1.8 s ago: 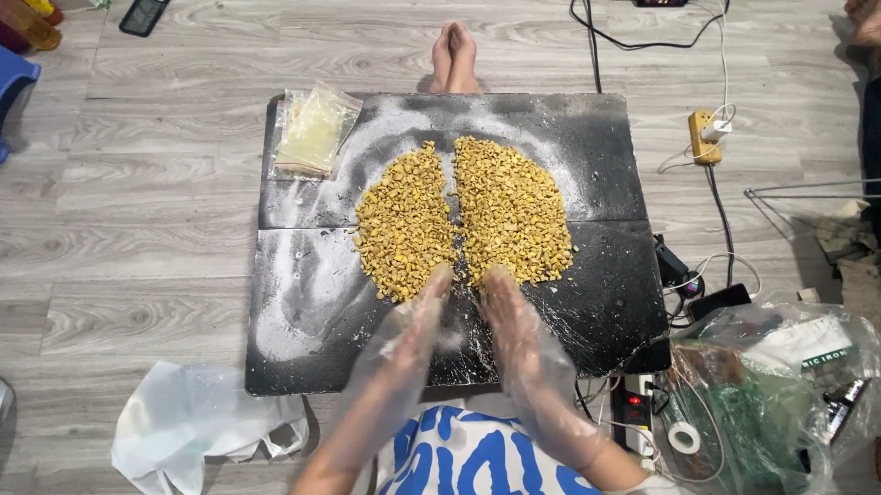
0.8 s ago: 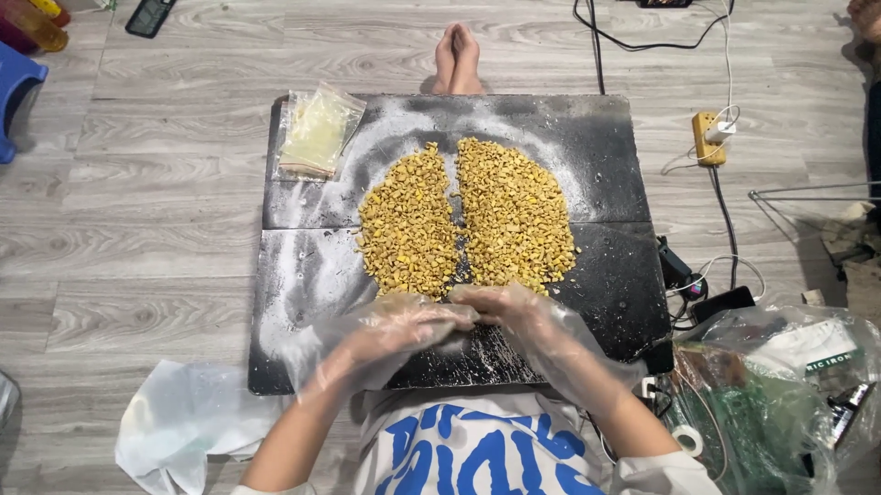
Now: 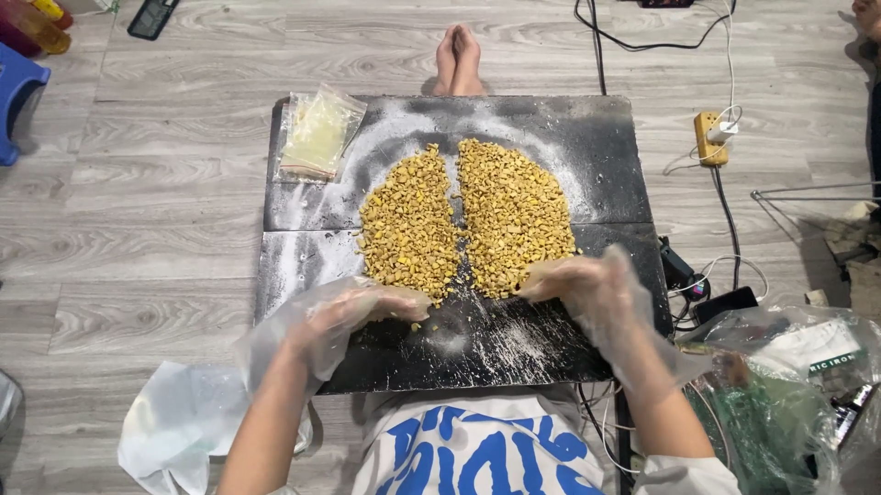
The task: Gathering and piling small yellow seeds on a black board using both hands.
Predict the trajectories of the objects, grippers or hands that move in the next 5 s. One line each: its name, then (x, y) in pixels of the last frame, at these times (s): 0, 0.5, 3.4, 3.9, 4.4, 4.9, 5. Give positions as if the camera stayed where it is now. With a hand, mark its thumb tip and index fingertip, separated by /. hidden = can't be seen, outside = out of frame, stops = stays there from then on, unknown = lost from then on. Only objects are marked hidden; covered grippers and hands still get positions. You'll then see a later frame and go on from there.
left hand: (352, 310)/(402, 294) (391, 299)/(414, 305) (361, 225)/(359, 220) (369, 222)/(357, 210) (435, 281)/(399, 222) (443, 291)/(421, 223) (451, 296)/(426, 226)
right hand: (616, 250)/(547, 281) (629, 240)/(563, 260) (590, 225)/(588, 207) (575, 193)/(591, 189) (551, 239)/(551, 220) (484, 292)/(506, 222) (484, 293)/(506, 225)

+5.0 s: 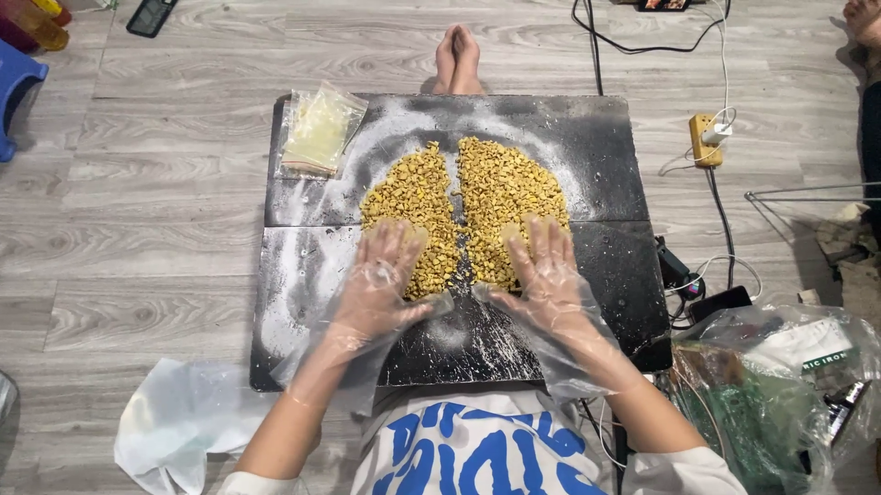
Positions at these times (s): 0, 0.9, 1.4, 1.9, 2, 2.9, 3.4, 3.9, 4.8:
left hand: (448, 298)/(423, 228) (335, 258)/(359, 227) (450, 290)/(434, 229) (467, 310)/(452, 252) (472, 313)/(456, 253) (499, 296)/(454, 239) (499, 297)/(447, 230) (498, 305)/(442, 244) (498, 309)/(462, 248)
right hand: (481, 295)/(502, 228) (450, 323)/(457, 260) (455, 323)/(461, 262) (538, 267)/(546, 221) (539, 274)/(545, 225) (567, 264)/(563, 239) (584, 245)/(591, 238) (570, 263)/(555, 246) (574, 267)/(553, 249)

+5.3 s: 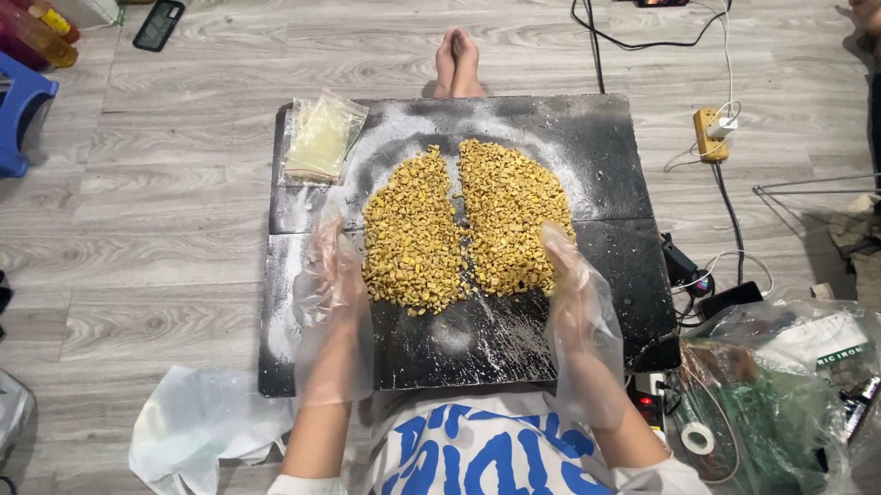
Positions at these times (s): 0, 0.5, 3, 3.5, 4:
left hand: (321, 249)/(332, 204) (324, 252)/(349, 209) (329, 253)/(344, 208) (338, 226)/(342, 211) (341, 240)/(353, 220)
right hand: (600, 260)/(553, 236) (495, 230)/(460, 175) (504, 241)/(465, 209) (519, 230)/(468, 200) (521, 238)/(482, 218)

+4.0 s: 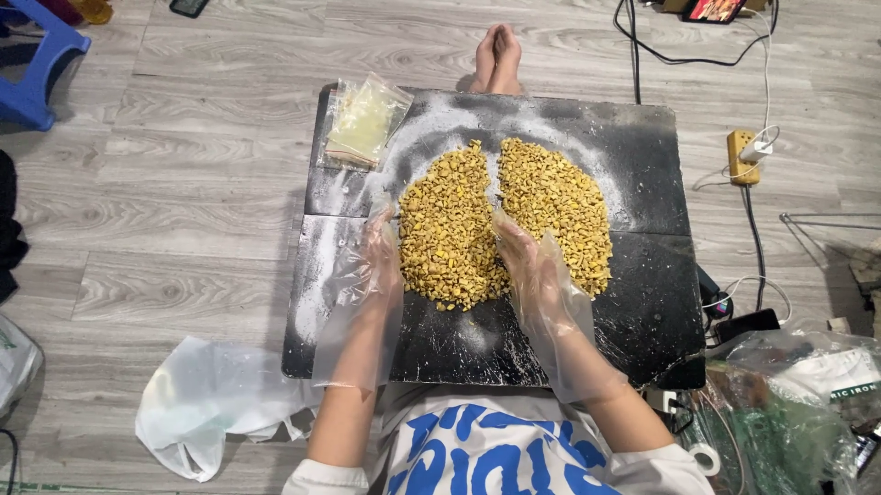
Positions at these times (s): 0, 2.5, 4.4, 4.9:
left hand: (368, 227)/(384, 208) (372, 234)/(364, 223) (355, 239)/(373, 218) (367, 228)/(378, 213)
right hand: (553, 242)/(514, 218) (532, 292)/(502, 245) (578, 284)/(530, 240) (550, 291)/(504, 242)

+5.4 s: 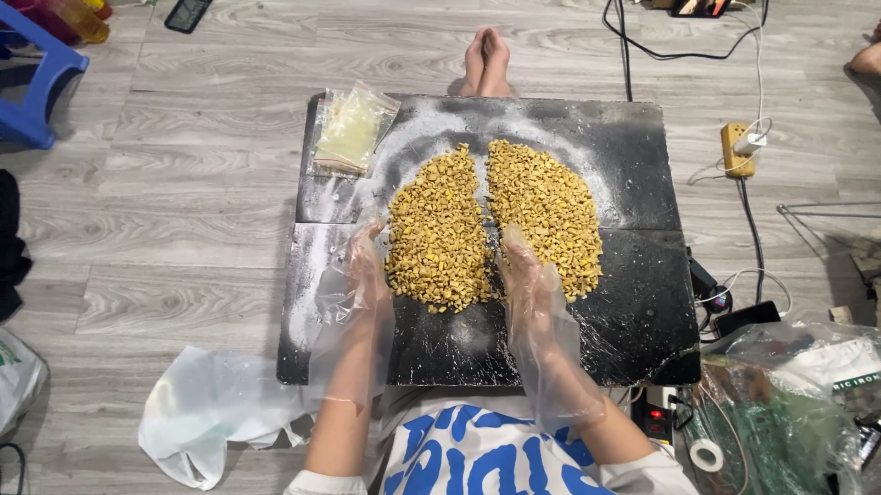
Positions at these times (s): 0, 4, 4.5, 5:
left hand: (358, 234)/(380, 206) (351, 253)/(373, 223) (404, 247)/(404, 229) (413, 243)/(403, 228)
right hand: (567, 289)/(528, 241) (524, 262)/(488, 242) (519, 262)/(485, 241) (519, 266)/(499, 226)

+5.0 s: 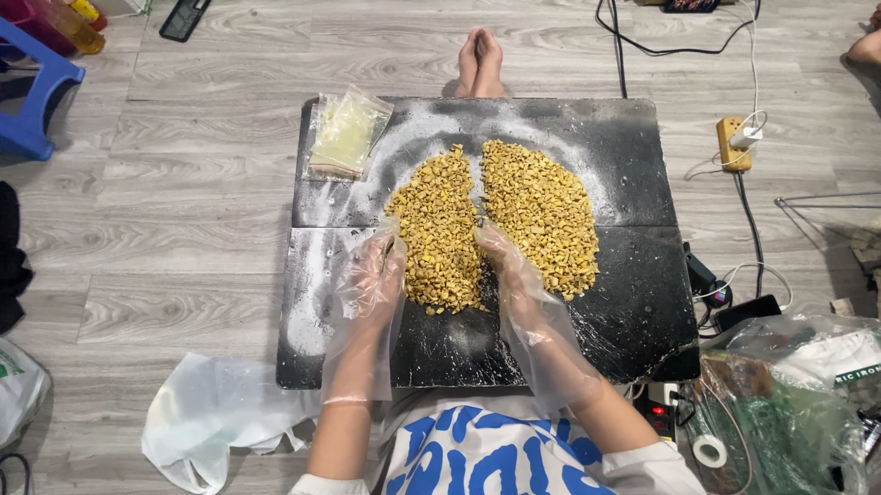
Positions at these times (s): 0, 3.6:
left hand: (407, 247)/(398, 232) (480, 280)/(453, 236)
right hand: (514, 268)/(494, 228) (685, 234)/(637, 200)

